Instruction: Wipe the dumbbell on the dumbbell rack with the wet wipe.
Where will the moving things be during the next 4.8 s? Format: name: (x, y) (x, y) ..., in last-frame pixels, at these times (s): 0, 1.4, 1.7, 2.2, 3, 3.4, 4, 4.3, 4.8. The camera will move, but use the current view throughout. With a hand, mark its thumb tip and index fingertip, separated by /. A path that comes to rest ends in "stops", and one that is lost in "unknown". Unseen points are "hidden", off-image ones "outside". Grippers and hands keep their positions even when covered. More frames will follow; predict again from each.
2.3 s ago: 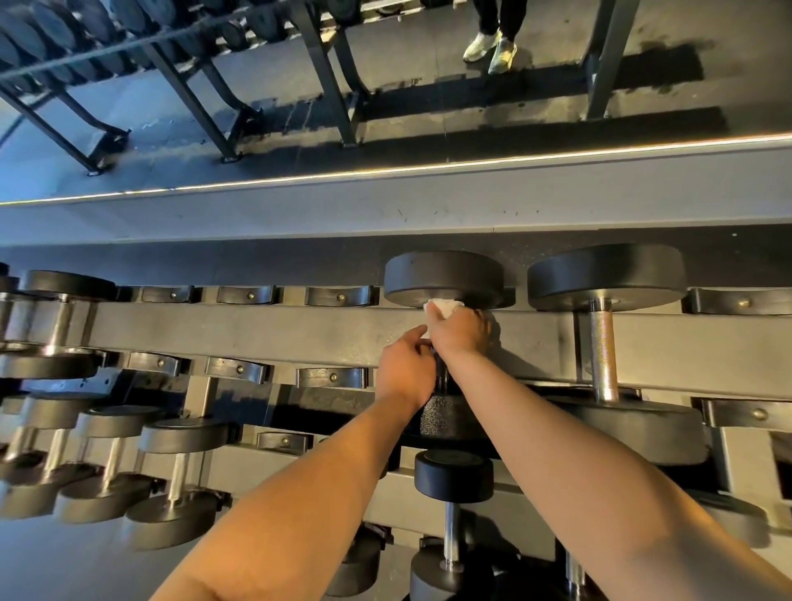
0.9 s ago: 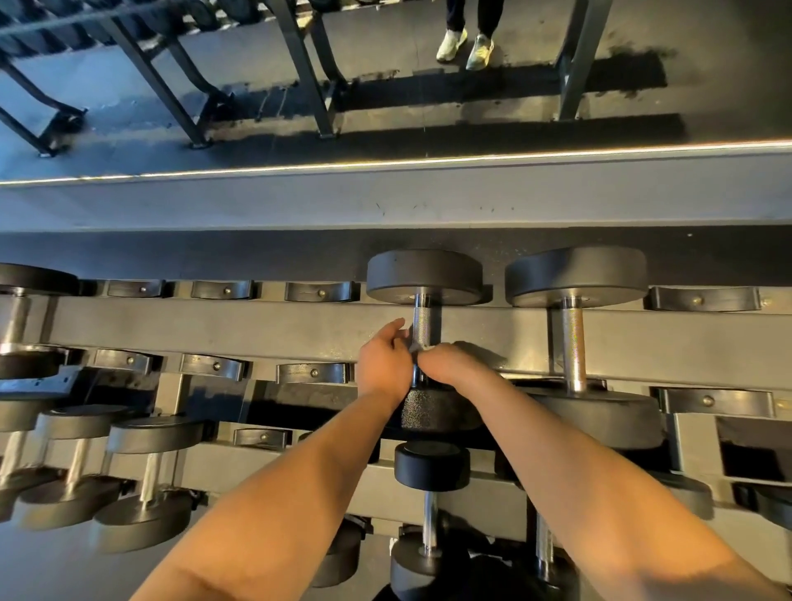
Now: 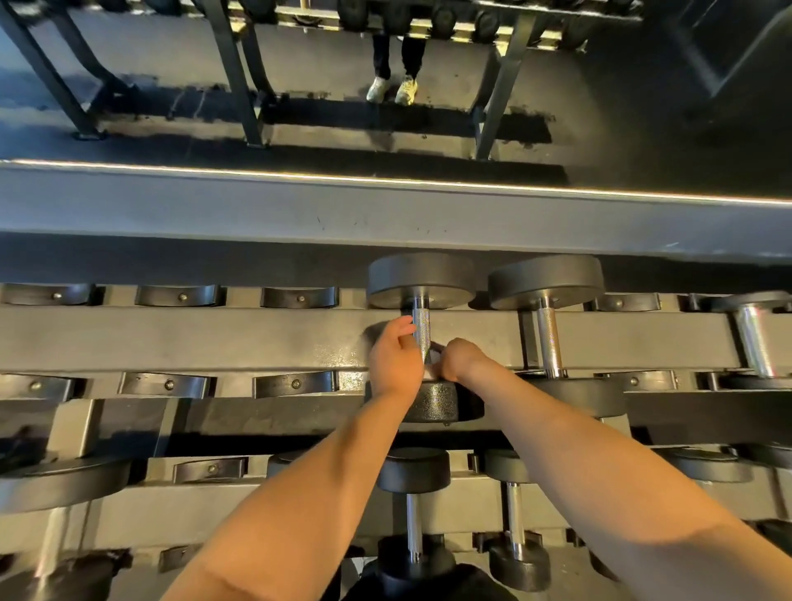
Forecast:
white wet wipe: (432, 367) (407, 307) (410, 308) (404, 314) (409, 351) (411, 370) (447, 312) (434, 313) (437, 340)
left hand: (403, 340)/(411, 321) (409, 311)/(416, 310) (419, 305)/(420, 302) (406, 322)/(423, 320) (406, 365)/(410, 375) (394, 373)/(404, 375) (415, 349)/(413, 332) (416, 344)/(419, 335) (410, 344)/(416, 335)
right hand: (431, 361)/(446, 371) (427, 338)/(420, 332) (426, 336)/(420, 332) (433, 337)/(423, 332) (444, 341)/(431, 334) (443, 346)/(433, 338) (453, 323)/(450, 312) (436, 331)/(429, 314) (438, 375)/(422, 373)

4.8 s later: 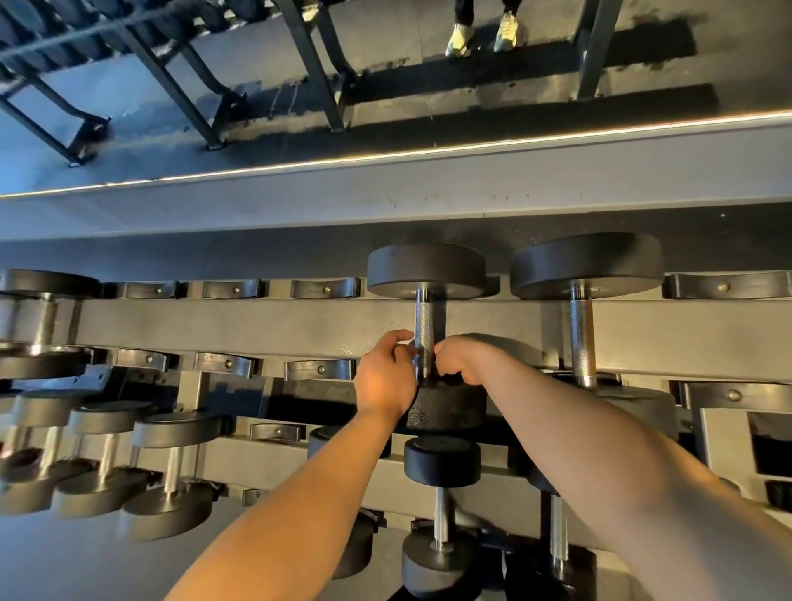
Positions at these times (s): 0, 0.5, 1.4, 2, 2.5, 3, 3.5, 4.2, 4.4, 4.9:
white wet wipe: (439, 336) (438, 370) hidden hidden (406, 367) (429, 386) (365, 374) (364, 393) (363, 398) hidden
left hand: (397, 342)/(410, 332) (382, 338)/(396, 327) (378, 362)/(388, 346) (403, 367)/(408, 364) (407, 371)/(411, 364) (429, 390)/(447, 387) (358, 382)/(372, 373) (444, 419)/(454, 391) (359, 403)/(357, 385) (455, 430)/(470, 389)
right hand: (442, 373)/(430, 368) (446, 365)/(453, 374) (392, 363)/(394, 375) (413, 349)/(407, 354) (436, 346)/(414, 349) (466, 376)/(447, 369) (459, 389)/(443, 379) (465, 384)/(448, 378) (462, 388)/(447, 381) (484, 394)/(463, 393)

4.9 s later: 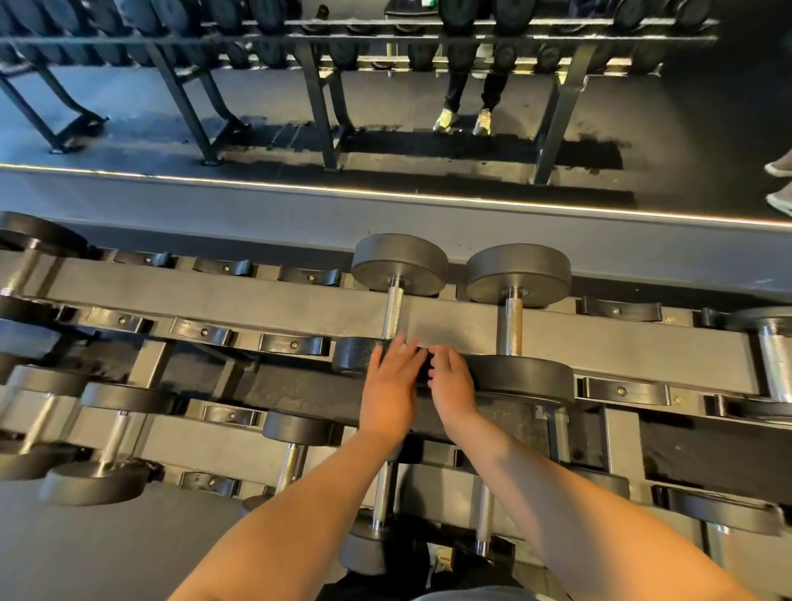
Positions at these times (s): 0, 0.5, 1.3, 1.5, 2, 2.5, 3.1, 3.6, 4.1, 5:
white wet wipe: hidden hidden (354, 430) (349, 468) (347, 516) (366, 513) (379, 477) (388, 466) stops
left hand: (410, 379)/(425, 345) (407, 386)/(424, 355) (350, 427)/(365, 429) (342, 465)/(356, 461) (335, 518)/(339, 505) (362, 525)/(368, 516) (365, 484)/(366, 476) (371, 491)/(376, 469) (365, 503)/(378, 482) (364, 500)/(374, 482)
right hand: (436, 348)/(419, 348) (432, 349)/(420, 356) (363, 432)/(351, 431) (350, 481)/(353, 465) (359, 533)/(364, 516) (378, 522)/(377, 510) (393, 484)/(394, 480) (382, 467)/(385, 471) (391, 465)/(381, 478) (391, 480)/(391, 472)

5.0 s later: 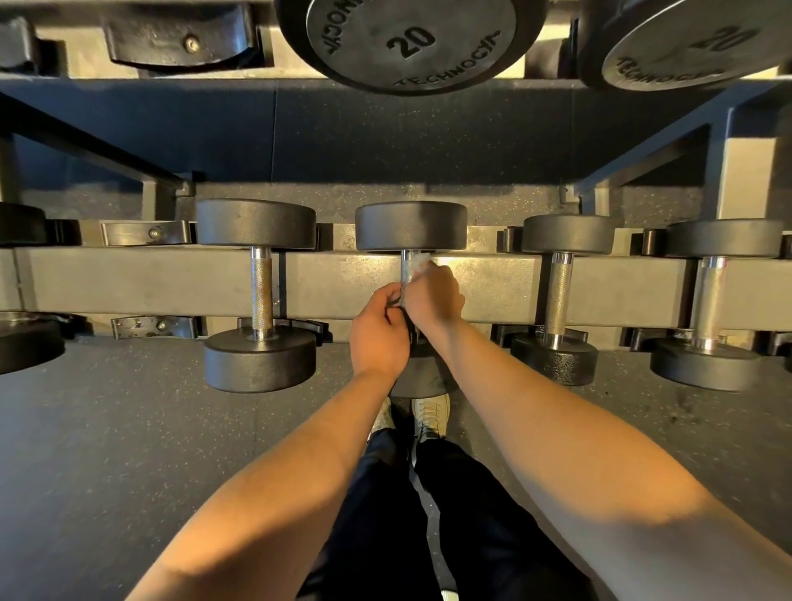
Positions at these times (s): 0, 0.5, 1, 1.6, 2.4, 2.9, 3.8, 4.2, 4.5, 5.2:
white wet wipe: (420, 265) (424, 288) (421, 319) (404, 304) (365, 319) (374, 307) (402, 264) (407, 296) (408, 266) (408, 289)
left hand: (388, 309)/(398, 284) (384, 316)/(399, 294) (386, 320)/(401, 306) (391, 317)/(395, 295) (354, 323)/(371, 319) (362, 309)/(345, 282) (406, 261)/(397, 267) (399, 284)/(393, 291) (405, 263)/(397, 269) (415, 287)/(404, 291)
right hand: (421, 278)/(419, 270) (429, 297)/(421, 299) (422, 332)/(429, 333) (408, 310)/(398, 302) (377, 314)/(379, 279) (392, 320)/(373, 305) (437, 283)/(430, 261) (429, 314)/(422, 287) (441, 316)/(439, 282) (440, 340)/(438, 307)

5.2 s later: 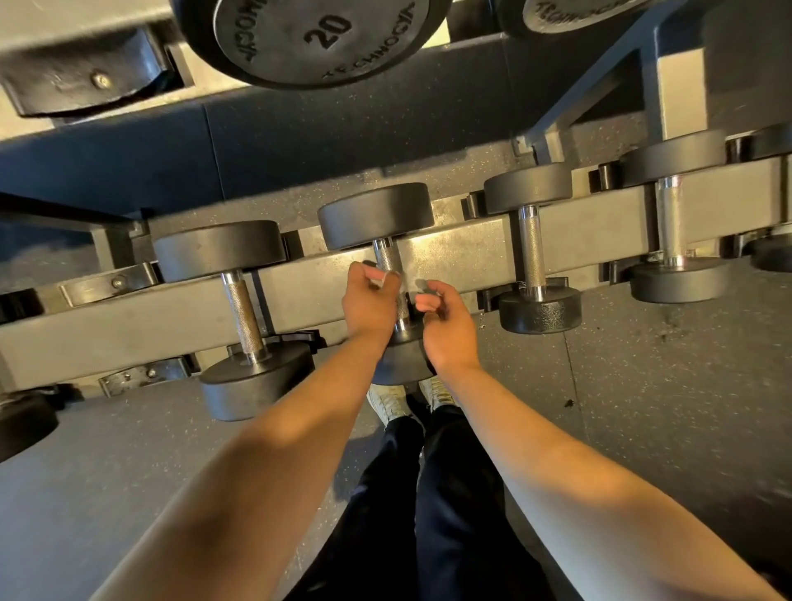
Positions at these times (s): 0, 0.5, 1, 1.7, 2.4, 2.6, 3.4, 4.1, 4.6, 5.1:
white wet wipe: (386, 278) (407, 324) (400, 284) (400, 310) (453, 324) (439, 339) (425, 345) (387, 347) (376, 321) (367, 296)
left hand: (393, 274)/(383, 280) (408, 321)/(389, 319) (407, 276)/(389, 284) (406, 314)/(393, 323) (416, 371)/(397, 324) (395, 372)/(397, 323) (388, 363)/(390, 324) (396, 358)/(381, 326) (354, 351)/(371, 344) (355, 301)/(370, 303)
right hand: (429, 319)/(420, 288) (434, 321)/(422, 292) (432, 324)/(418, 298) (472, 314)/(468, 297) (461, 340)/(453, 321) (438, 361)/(431, 332) (426, 374)/(428, 333) (445, 353)/(425, 330) (422, 345)/(406, 335) (408, 307)/(398, 292)

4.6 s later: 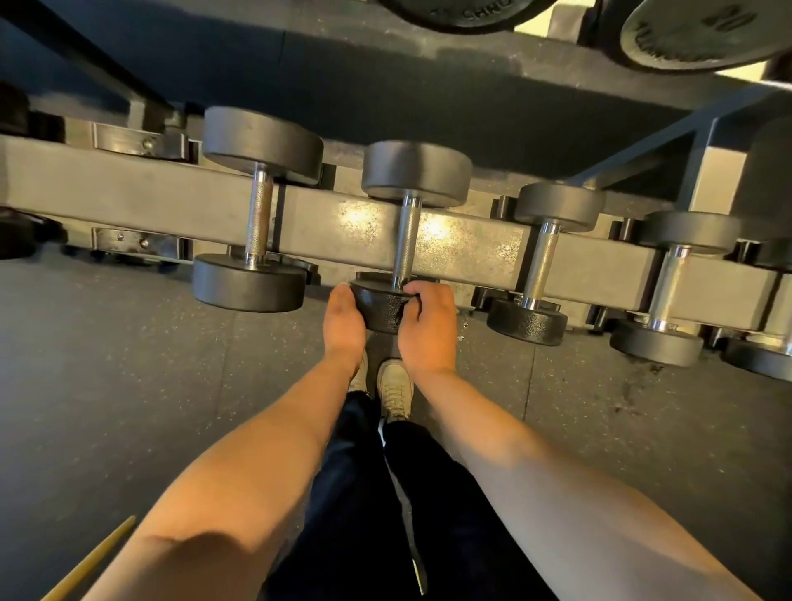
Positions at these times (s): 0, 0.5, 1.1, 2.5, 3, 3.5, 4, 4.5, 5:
white wet wipe: (381, 268) (380, 245) hidden (245, 219) (247, 194) (249, 182) (255, 223) (257, 225) (241, 243)
left hand: (349, 288)/(366, 292) (368, 245)/(381, 252) (401, 268)/(399, 273) (238, 210)/(254, 214) (242, 204)/(255, 194) (258, 179)/(255, 182) (252, 220)/(251, 220) (250, 216)/(251, 219) (241, 240)/(242, 240)
right hand: (414, 303)/(403, 290) (414, 267)/(410, 252) (409, 267)/(404, 244) (258, 226)/(268, 197) (264, 226)/(275, 199) (262, 224)/(270, 198) (267, 229)/(270, 201) (268, 225)/(265, 206) (263, 226)/(263, 210)

